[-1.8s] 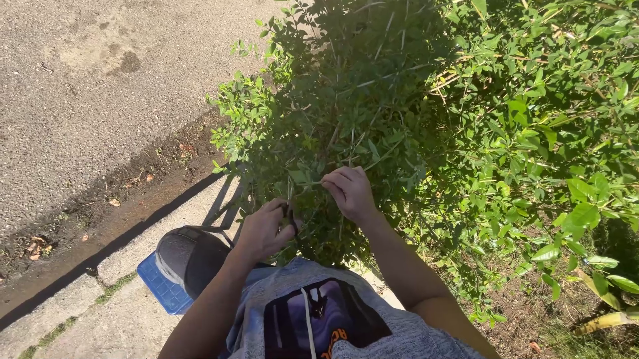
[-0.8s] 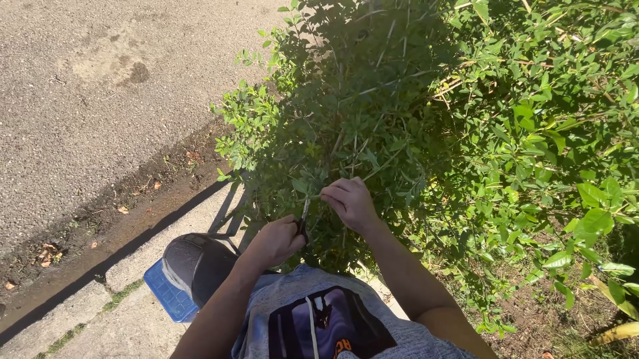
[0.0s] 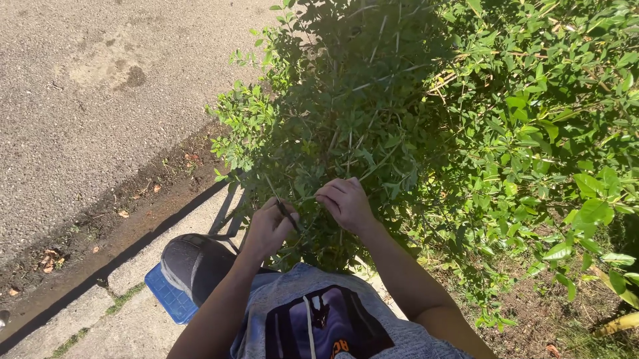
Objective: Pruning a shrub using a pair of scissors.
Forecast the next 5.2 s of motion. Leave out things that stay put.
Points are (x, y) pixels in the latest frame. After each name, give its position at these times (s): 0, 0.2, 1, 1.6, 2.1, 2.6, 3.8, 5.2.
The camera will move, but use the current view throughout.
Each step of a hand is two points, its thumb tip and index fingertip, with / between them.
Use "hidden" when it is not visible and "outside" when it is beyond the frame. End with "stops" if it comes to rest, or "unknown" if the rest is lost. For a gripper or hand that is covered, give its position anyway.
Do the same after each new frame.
black-handled scissors: (282, 206) (299, 218) (305, 221) (307, 222) (306, 222) (291, 212) (329, 211) (294, 201)
left hand: (295, 215)/(294, 216) (303, 236)/(287, 237) (306, 236)/(291, 240) (307, 235)/(295, 239) (308, 235)/(296, 240) (299, 225)/(291, 232) (329, 225)/(329, 212) (301, 210)/(302, 200)
right hand: (317, 199)/(319, 193) (321, 195)/(322, 191) (322, 200)/(323, 193) (324, 202)/(323, 195) (323, 204)/(321, 197) (325, 200)/(325, 194) (431, 202)/(479, 185) (331, 193)/(329, 187)

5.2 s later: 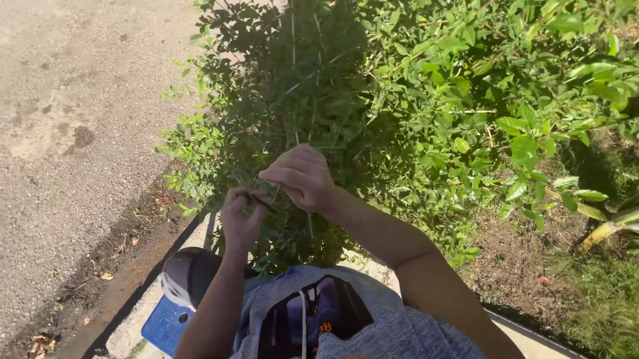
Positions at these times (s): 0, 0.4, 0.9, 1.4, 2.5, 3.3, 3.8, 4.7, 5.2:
black-handled scissors: (255, 198) (255, 199) (268, 199) (269, 204) (259, 212) (255, 221) (249, 222) stops
long thin shrub stem: (298, 150) (294, 96) hidden hidden hidden hidden hidden hidden hidden
small leafy sprig: hidden hidden hidden hidden hidden hidden (283, 193) (330, 110) hidden
left hand: (263, 206)/(262, 197) (265, 206)/(262, 199) (275, 206)/(271, 200) (275, 214)/(267, 211) (266, 219)/(258, 214) (261, 226)/(254, 226) (257, 229)/(251, 227) stops
right hand: (270, 177)/(266, 171) (274, 129)/(268, 130) (328, 134)/(328, 111) (319, 158)/(306, 146) (315, 171)/(305, 169) (334, 223)/(298, 209) (290, 222)/(290, 223) (353, 106)/(349, 97) (335, 190)/(322, 193)

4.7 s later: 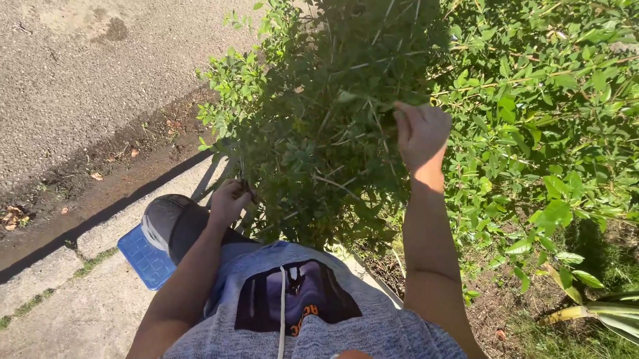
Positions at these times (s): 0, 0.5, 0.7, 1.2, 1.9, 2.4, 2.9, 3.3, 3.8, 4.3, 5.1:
black-handled scissors: (246, 185) (247, 187) (246, 188) (231, 189) (217, 188) (232, 199) (239, 188) (240, 185) (240, 185) (241, 185) (246, 199)
left hand: (250, 194)/(244, 192) (250, 197)/(244, 194) (250, 197)/(244, 194) (235, 195)/(233, 196) (221, 197)/(214, 197) (235, 209)/(230, 207) (245, 198)/(238, 193) (246, 195)/(238, 195) (243, 191)/(239, 194) (246, 194)/(241, 196) (249, 207)/(250, 207)
right hand: (399, 112)/(399, 102) (350, 189)/(336, 187) (294, 189)/(289, 163) (240, 163)/(243, 131) (242, 161)/(248, 159) (251, 158)/(254, 160) (251, 160)/(255, 164) (252, 163)/(257, 165) (252, 161)/(257, 163) (251, 166)/(258, 170) (258, 165)/(261, 168)

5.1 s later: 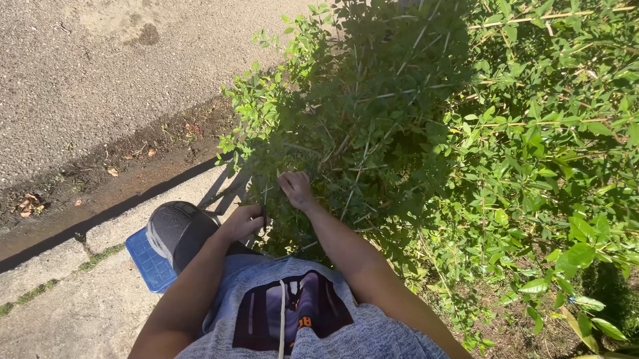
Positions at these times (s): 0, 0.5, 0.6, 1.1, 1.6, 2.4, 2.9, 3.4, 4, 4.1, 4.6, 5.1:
black-handled scissors: (264, 211) (249, 201) (253, 204) (253, 200) (250, 199) (256, 205) (249, 208) (257, 206) (262, 195) stops
left hand: (265, 220)/(267, 219) (248, 202)/(254, 209) (251, 213)/(247, 215) (247, 207)/(236, 210) (243, 205)/(236, 210) (250, 215)/(240, 220) (245, 222)/(242, 222) (264, 218)/(259, 216) (265, 205)/(255, 209) (265, 204)/(256, 208) (266, 201)/(255, 205) (262, 200)/(256, 204)

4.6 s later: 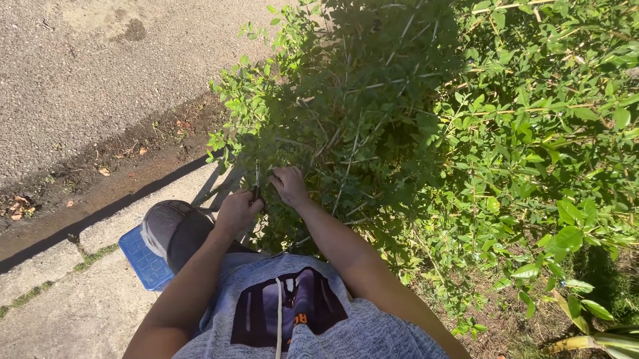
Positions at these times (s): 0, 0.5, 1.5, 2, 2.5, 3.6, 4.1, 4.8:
black-handled scissors: (256, 191) (255, 190) (252, 194) (246, 195) (284, 192) (346, 209) (355, 215) (358, 219)
left hand: (260, 200)/(249, 205) (256, 200)/(251, 204) (255, 203)/(245, 207) (248, 204)/(244, 206) (285, 204)/(282, 201) (344, 218)/(345, 213) (352, 223)/(355, 220) (351, 227)/(356, 224)
right hand: (268, 178)/(272, 171) (271, 179)/(274, 173) (271, 185)/(273, 178) (266, 177)/(266, 160) (294, 188)/(296, 161) (443, 238)/(430, 211) (421, 214)/(426, 206) (434, 235)/(459, 231)

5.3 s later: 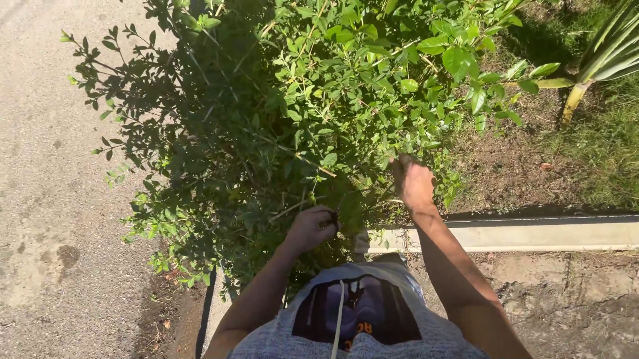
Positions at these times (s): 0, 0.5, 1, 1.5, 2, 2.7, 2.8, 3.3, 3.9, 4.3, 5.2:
black-handled scissors: (332, 216) (337, 205) (322, 211) (346, 189) (347, 189) (346, 192) (348, 191) (341, 187) (341, 194) (342, 198) (330, 202)
left hand: (337, 227)/(335, 222) (342, 214)/(340, 212) (327, 220)/(326, 218) (346, 203)/(340, 198) (348, 206)/(336, 198) (351, 209)/(336, 194) (351, 207)/(337, 199) (345, 197)/(337, 197) (344, 206)/(334, 200) (341, 211)/(328, 210) (336, 212)/(332, 210)
right hand: (392, 159)/(396, 164) (350, 147)/(372, 133) (363, 161)/(364, 160) (372, 181)/(369, 189) (369, 183)/(367, 188) (369, 182)/(367, 189) (367, 181)/(365, 189) (369, 178)/(368, 186) (366, 180)/(367, 185) (366, 182)/(365, 186) (395, 177)/(408, 169)

